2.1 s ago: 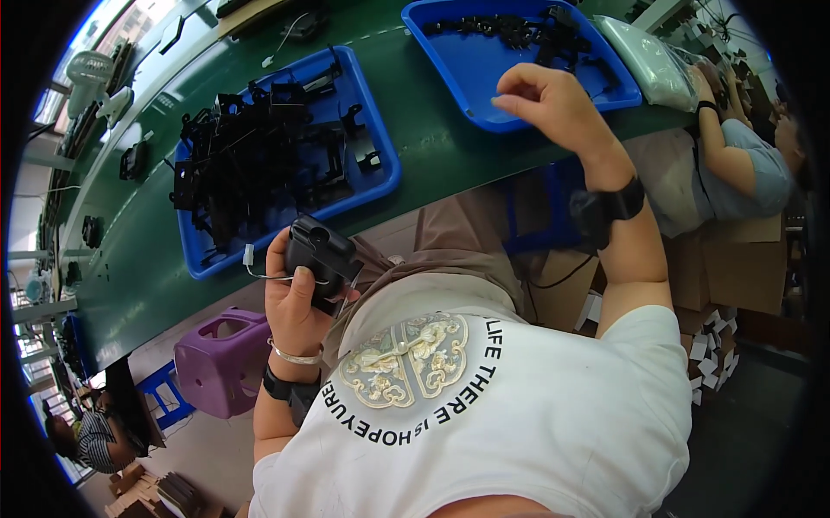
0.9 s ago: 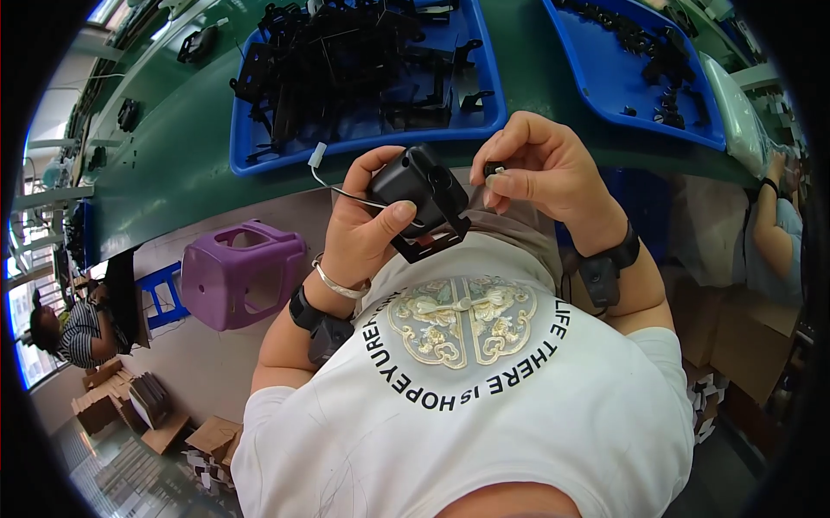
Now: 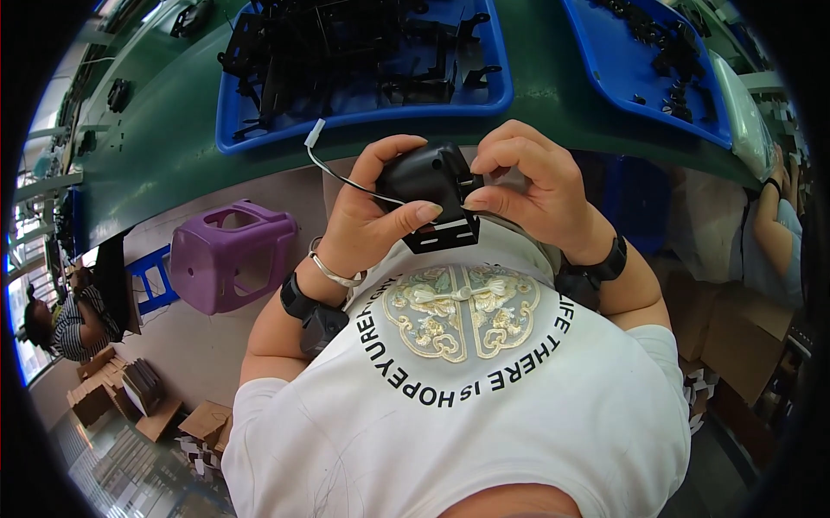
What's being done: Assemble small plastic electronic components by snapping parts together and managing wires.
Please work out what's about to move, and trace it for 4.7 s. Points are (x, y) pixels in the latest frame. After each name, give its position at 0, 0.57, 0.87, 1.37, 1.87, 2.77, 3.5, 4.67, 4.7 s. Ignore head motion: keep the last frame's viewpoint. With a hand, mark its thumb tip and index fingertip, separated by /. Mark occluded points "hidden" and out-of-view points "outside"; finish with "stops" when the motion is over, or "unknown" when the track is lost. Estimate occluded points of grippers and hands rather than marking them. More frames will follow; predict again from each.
black housing with white wire and bracket: (425, 184) (435, 180) (436, 176) (435, 176) (435, 180) (431, 171) (425, 165) hidden hidden
small black thumb screw: (475, 181) (483, 179) (484, 171) (477, 162) (474, 170) (473, 163) (473, 149) (421, 113) (419, 116)
left hand: (440, 214)/(421, 143) (448, 210)/(429, 141) (451, 204)/(429, 138) (443, 190)/(428, 137) (443, 197)/(426, 140) (445, 194)/(420, 133) (437, 185)/(408, 121) unknown
right hand: (468, 207)/(481, 168) (467, 162)/(484, 172) (482, 141)/(482, 161) (483, 158)/(480, 158) (474, 182)/(489, 175) (477, 171)/(483, 158) (483, 147)/(469, 138) (494, 209)/(442, 169) (488, 210)/(439, 169)

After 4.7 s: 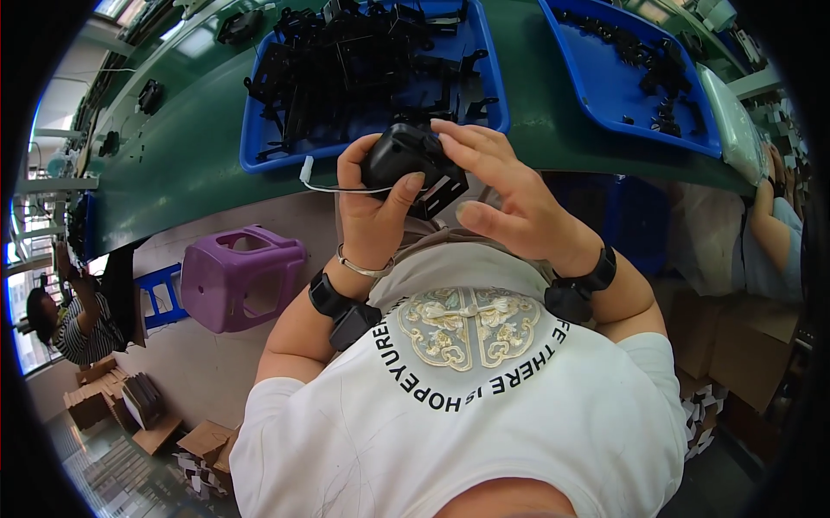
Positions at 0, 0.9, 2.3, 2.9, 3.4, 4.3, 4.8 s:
black housing with white wire and bracket: hidden (402, 161) (406, 159) (422, 162) (441, 183) (466, 212) (434, 214)
right hand: (491, 224)/(448, 191) (473, 197)/(451, 129) (458, 253)/(444, 150) (475, 218)/(454, 137) (466, 176)/(457, 147) (480, 182)/(464, 172) (625, 108)/(636, 106)

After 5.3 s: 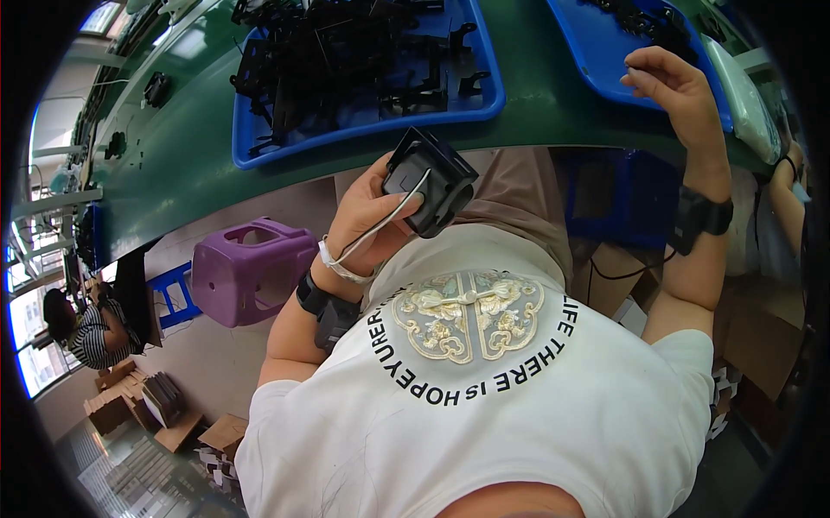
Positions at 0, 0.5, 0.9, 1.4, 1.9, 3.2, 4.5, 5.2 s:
small black thumb screw: (632, 80) (484, 178) (477, 176) (467, 175) (470, 163) (473, 161) hidden (459, 157)
left hand: (416, 193)/(427, 154) (414, 177)/(426, 154) (420, 184)/(428, 156) (430, 179)/(438, 152) (437, 178)/(429, 151) (442, 193)/(425, 157) stops
right hand: (631, 82)/(629, 67) (491, 198)/(483, 178) (489, 185)/(481, 164) (472, 183)/(477, 168) (480, 167)/(486, 165) (472, 168)/(478, 166) (466, 149)/(483, 164) (464, 162)/(462, 163)

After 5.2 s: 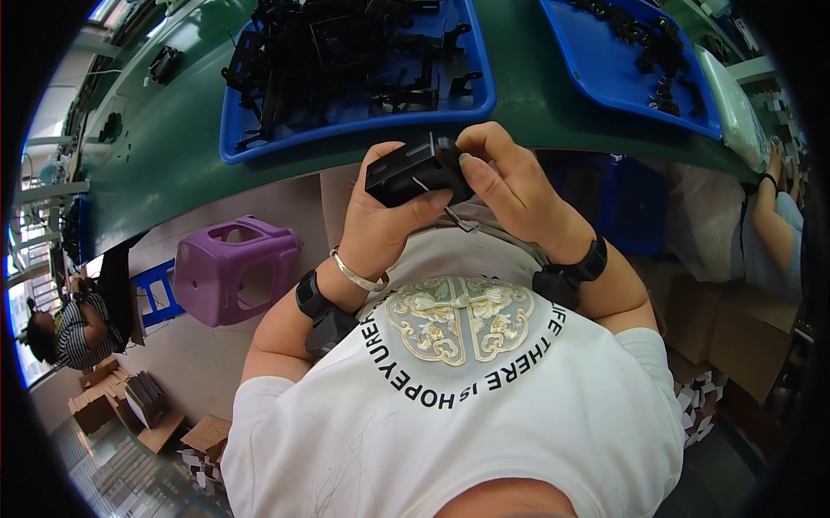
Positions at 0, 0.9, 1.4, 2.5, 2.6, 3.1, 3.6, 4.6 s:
black housing with white wire and bracket: (419, 174) (434, 179) (394, 154) (395, 153) (396, 145) (400, 142) (406, 153) (400, 151)
small black thumb screw: (458, 155) (420, 135) (400, 125) (404, 124) (402, 117) (407, 112) hidden hidden
left hand: (442, 194)/(413, 151) (454, 203)/(430, 167) (415, 170)/(385, 148) (406, 159)/(391, 142) (411, 162)/(395, 144) (408, 156)/(390, 136) (418, 165)/(402, 146) (418, 162)/(401, 145)
right hand: (463, 161)/(459, 162) (464, 153)/(459, 147) (472, 241)/(445, 157) (458, 188)/(440, 124) (468, 219)/(434, 146) (471, 162)/(449, 111) (468, 197)/(442, 123) (478, 205)/(439, 132)

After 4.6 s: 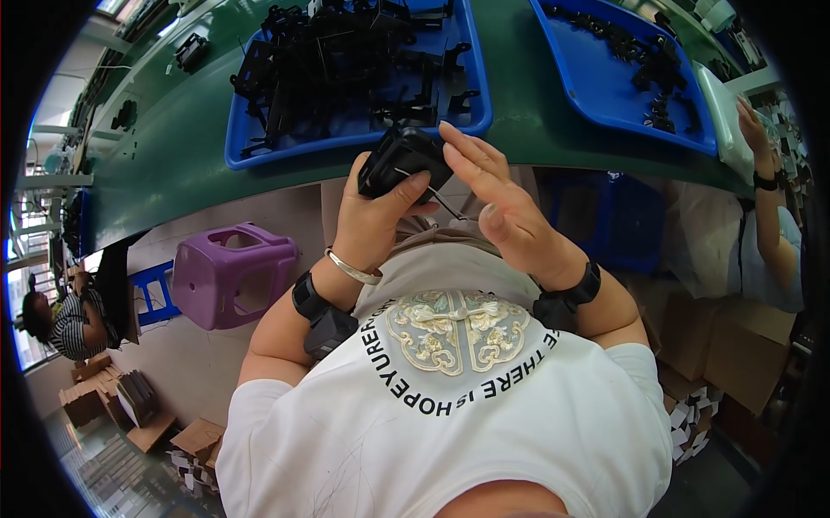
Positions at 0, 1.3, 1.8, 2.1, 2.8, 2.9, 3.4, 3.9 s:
black housing with white wire and bracket: (405, 164) (458, 183) (465, 186) (458, 179) hidden hidden outside outside
left hand: (423, 177)/(407, 159) (416, 169)/(441, 155) (428, 180)/(443, 157) (412, 165)/(441, 149) outside outside outside outside
right hand: (480, 220)/(445, 149) (502, 174)/(484, 142) (509, 171)/(488, 144) (499, 175)/(478, 148) (569, 114)/(546, 88) (543, 139)/(536, 123) (555, 152)/(556, 143) (562, 160)/(558, 150)

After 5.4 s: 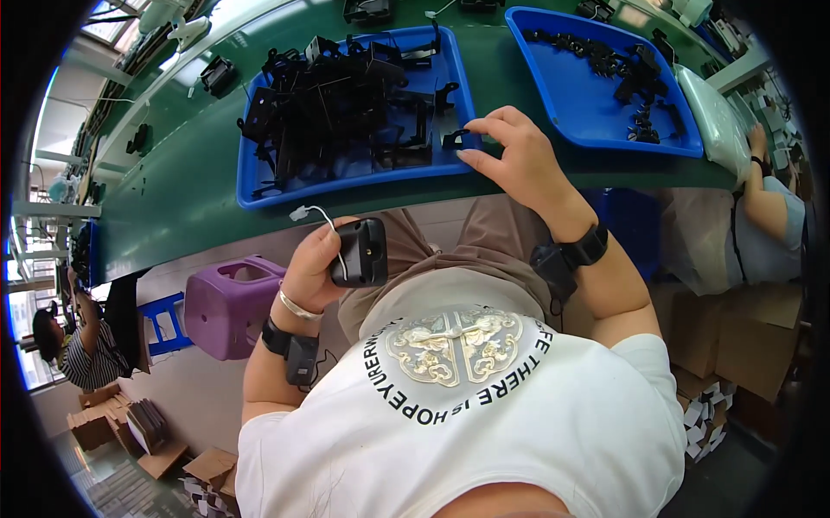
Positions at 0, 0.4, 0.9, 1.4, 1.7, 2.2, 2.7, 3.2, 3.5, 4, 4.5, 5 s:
black housing with white wire: (359, 253) (372, 258) (385, 261) (380, 219) (388, 213) (381, 217) (384, 215) (387, 214) (390, 216) (386, 233) (385, 242) (396, 246)
black U-shaped bracket: (456, 140) (469, 112) (446, 112) (456, 262) (424, 254) (414, 255) (409, 253) (404, 253) (406, 254) (382, 270) (376, 281) (390, 286)
cluster of small black thumb screws: (643, 132) (643, 132) (643, 132) (643, 132) (643, 132) (643, 132) (643, 132) (643, 132) (643, 132) (643, 132) (632, 130) (604, 127)
left hand: (324, 223)/(361, 218) (347, 245)/(377, 232) (357, 248)/(384, 231) (379, 227)/(386, 193) (376, 217)/(381, 189) (361, 214)/(370, 189) (360, 216)/(365, 186) (379, 217)/(367, 184) (373, 219)/(370, 182) (362, 231)/(377, 199) (363, 240)/(375, 210) (373, 243)/(384, 213)
right hand: (477, 139)/(479, 124) (480, 124)/(480, 113) (466, 123)/(461, 105) (490, 235)/(485, 216) (445, 231)/(434, 231) (429, 240)/(417, 240) (426, 246)/(413, 244) (420, 247)/(412, 243) (415, 260)/(416, 257) (615, 136)/(609, 133) (637, 122)/(639, 110) (601, 117)/(604, 109)

